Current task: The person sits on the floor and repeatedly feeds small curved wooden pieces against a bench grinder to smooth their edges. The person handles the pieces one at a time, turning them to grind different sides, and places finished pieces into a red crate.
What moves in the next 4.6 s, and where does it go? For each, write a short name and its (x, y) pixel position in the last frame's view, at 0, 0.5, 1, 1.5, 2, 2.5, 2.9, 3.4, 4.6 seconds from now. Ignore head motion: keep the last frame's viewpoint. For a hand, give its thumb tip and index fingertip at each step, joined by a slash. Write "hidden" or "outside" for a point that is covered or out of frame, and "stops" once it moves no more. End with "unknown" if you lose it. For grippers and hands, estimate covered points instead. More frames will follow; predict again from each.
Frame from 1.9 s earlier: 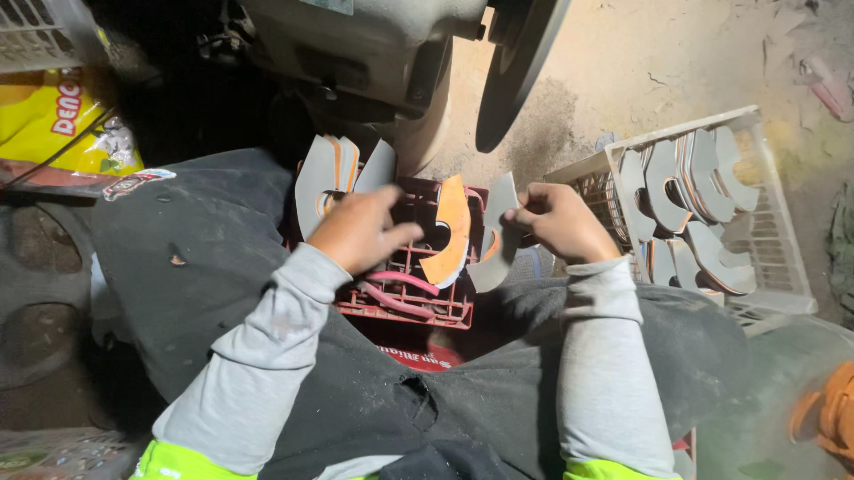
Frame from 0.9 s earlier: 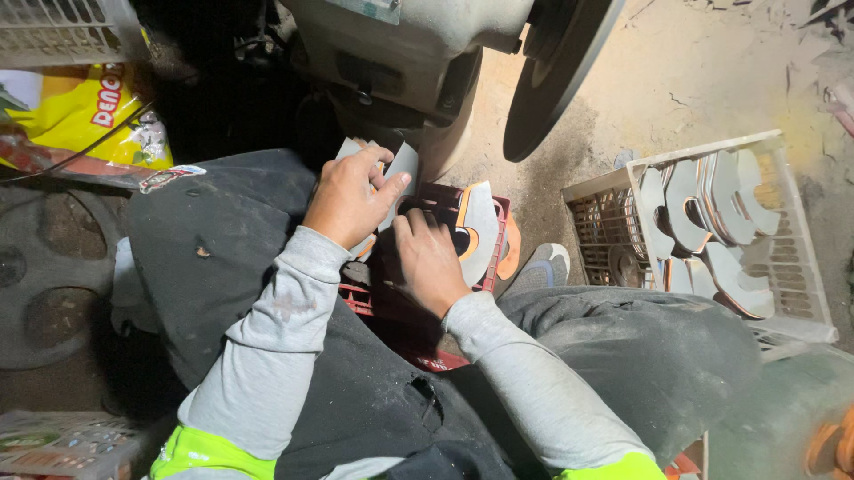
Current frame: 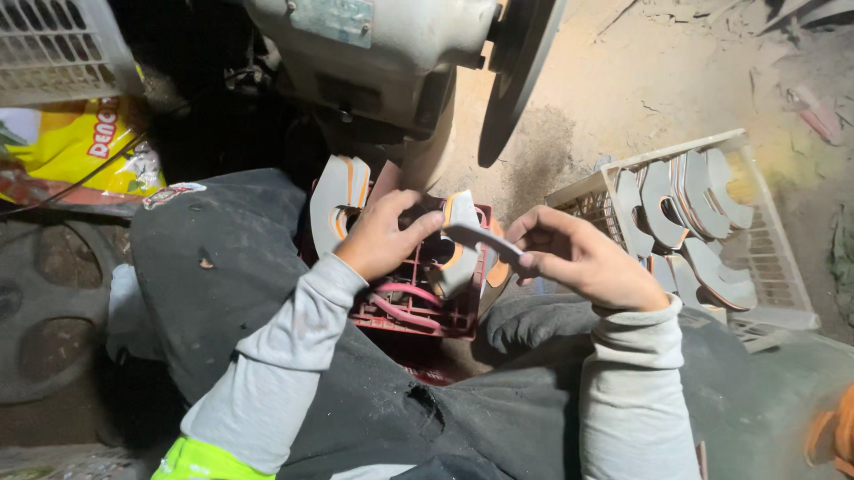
pale grey-white curved piece: (483, 239) (489, 221) (507, 196) (492, 168) (496, 198) (488, 172) (485, 201) (485, 182) (482, 193)
left hand: (438, 219)/(424, 207) (485, 251)/(495, 248) (487, 255)/(482, 217) (494, 194)/(497, 178) (465, 250)/(467, 212) (489, 202)/(490, 187) (464, 258)/(462, 223) (476, 230)/(482, 205) (479, 248)/(485, 217)
right hand: (521, 262)/(507, 240) (489, 248)/(493, 241) (524, 175)/(519, 170) (525, 141)/(506, 109) (532, 196)/(510, 181) (521, 146)/(504, 116) (524, 192)/(501, 173) (517, 160)/(499, 137) (505, 183)/(493, 166)

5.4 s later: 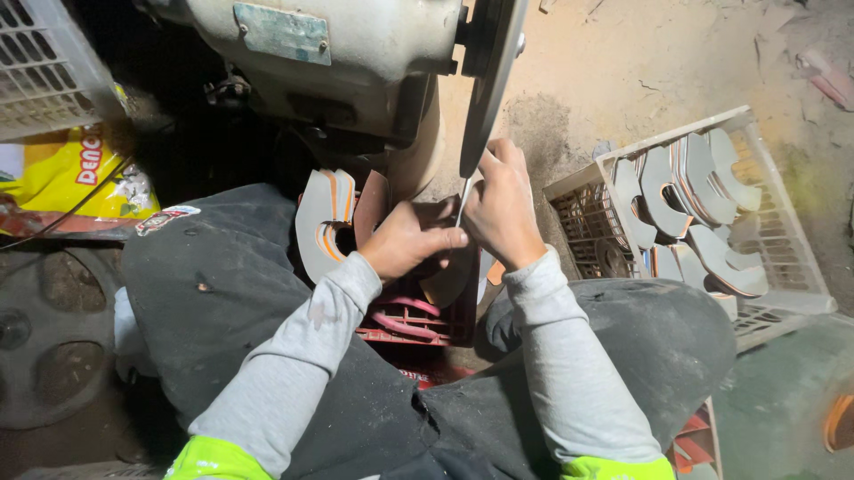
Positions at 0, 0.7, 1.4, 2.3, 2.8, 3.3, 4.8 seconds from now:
pale grey-white curved piece: (464, 197) (467, 188) (476, 255) (467, 187) (466, 204) (460, 203) (463, 196)
left hand: (464, 237)/(464, 217) (468, 218)/(468, 199) (500, 321)/(477, 291) (473, 209)/(479, 198) (469, 259)/(471, 229) (464, 242)/(474, 224) (467, 218)/(470, 217)
right hand: (481, 183)/(462, 148) (488, 170)/(467, 134) (503, 265)/(491, 238) (505, 165)/(478, 134) (507, 200)/(479, 183) (489, 185)/(474, 175) (491, 168)/(472, 155)

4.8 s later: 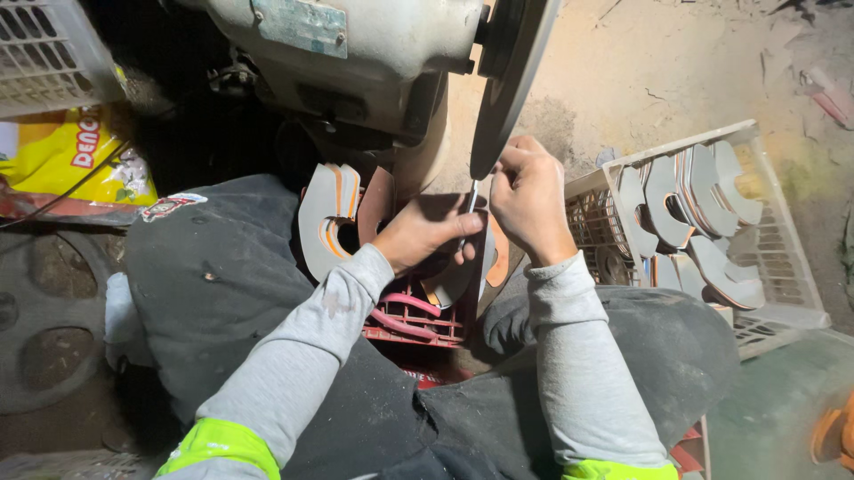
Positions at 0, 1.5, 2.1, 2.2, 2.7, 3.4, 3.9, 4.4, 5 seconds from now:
pale grey-white curved piece: (474, 197) (474, 207) (482, 245) (475, 256) (510, 209) (499, 189) (495, 230) (492, 215) (481, 261)
left hand: (478, 221)/(479, 219) (474, 234)/(485, 219) (442, 266)/(439, 229) (447, 274)/(455, 226) (495, 272)/(482, 211) (480, 224)/(486, 210) (448, 278)/(454, 242) (462, 267)/(475, 230) (433, 268)/(419, 236)
right hand: (504, 170)/(486, 157) (510, 173)/(492, 168) (523, 210)/(504, 199) (508, 238)/(495, 224) (510, 214)/(527, 214) (504, 176)/(482, 139) (515, 226)/(498, 207) (502, 196)/(486, 166) (491, 224)/(495, 218)

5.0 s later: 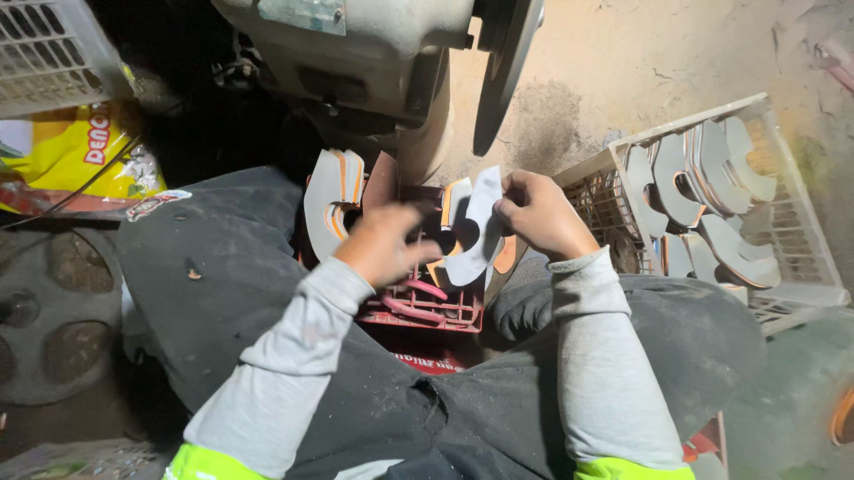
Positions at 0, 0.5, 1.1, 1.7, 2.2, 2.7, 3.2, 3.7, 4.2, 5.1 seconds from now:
pale grey-white curved piece: (486, 229) (474, 261) stops
reddish-brown curved piece: (379, 187) (383, 189) (395, 187) (499, 217) (498, 158) (495, 185) (490, 174) (493, 161) (501, 184) (491, 212)
left hand: (440, 249)/(426, 217) (378, 246)/(396, 230) (422, 246)/(424, 217) (456, 248)/(455, 202) (499, 193)/(496, 194) (479, 245)/(478, 214) (481, 220)/(480, 212) (496, 187)/(497, 180) (487, 245)/(482, 224) (485, 278)/(458, 255)
right hand: (498, 204)/(502, 199) (503, 206)/(509, 191) (458, 228)/(463, 207) (535, 175)/(534, 171) (527, 122)/(511, 85) (533, 172)/(509, 152) (520, 147)/(505, 119) (525, 116)/(506, 87) (526, 168)/(509, 146) (501, 242)/(493, 190)

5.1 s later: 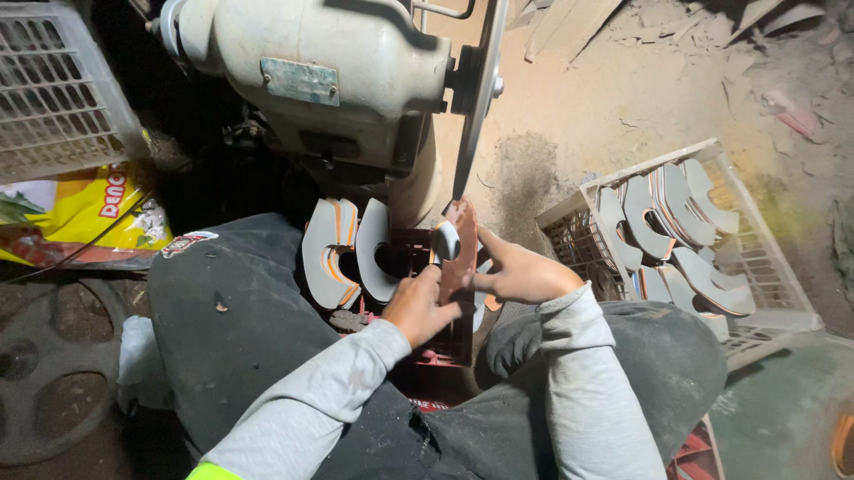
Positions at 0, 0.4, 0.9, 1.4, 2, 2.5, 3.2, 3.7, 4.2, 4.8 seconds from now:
reddish-brown curved piece: (463, 249) (476, 240) (464, 215) (455, 213) (460, 213) (455, 212) (459, 224) (451, 220) (479, 241) (457, 215)
left hand: (466, 311)/(440, 291) (453, 308)/(443, 230) (477, 281)/(466, 244) (477, 231)/(466, 225) (470, 281)/(451, 269) (470, 241)/(462, 234) (457, 285)/(425, 245) (476, 255)/(469, 249) (473, 310)/(477, 287) (459, 241)/(462, 222)
right hand: (476, 277)/(468, 231) (499, 252)/(490, 232) (498, 188)/(485, 178) (490, 180)/(468, 158) (487, 208)/(471, 200) (484, 183)/(464, 169) (501, 227)/(484, 226) (481, 195)/(467, 186) (490, 236)/(474, 219) (485, 179)/(464, 165)

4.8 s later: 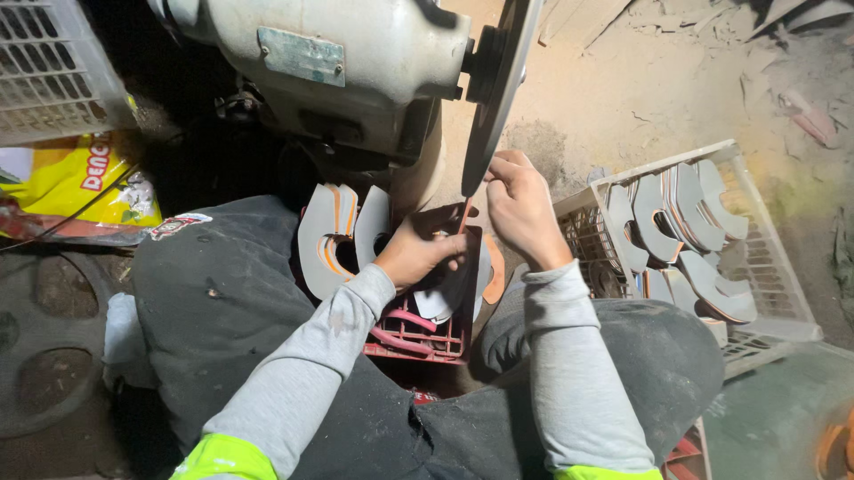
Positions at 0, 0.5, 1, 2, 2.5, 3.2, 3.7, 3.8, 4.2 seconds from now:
reddish-brown curved piece: (466, 213) (467, 242) (467, 211) (468, 212) (467, 217) (470, 215) (474, 255) (471, 259) (473, 250)
left hand: (465, 240)/(469, 219) (454, 293)/(456, 256) (468, 236)/(472, 220) (473, 241)/(475, 223) (466, 253)/(469, 239) (469, 255)/(473, 233) (479, 337)/(458, 305) (494, 338)/(474, 295) (467, 291)/(460, 240)
right hand: (499, 177)/(477, 161) (501, 229)/(477, 220) (493, 173)/(478, 156) (497, 179)/(480, 155) (483, 199)/(468, 166) (489, 195)/(476, 165) (488, 290)/(481, 241) (495, 272)/(495, 237) (528, 210)/(512, 208)

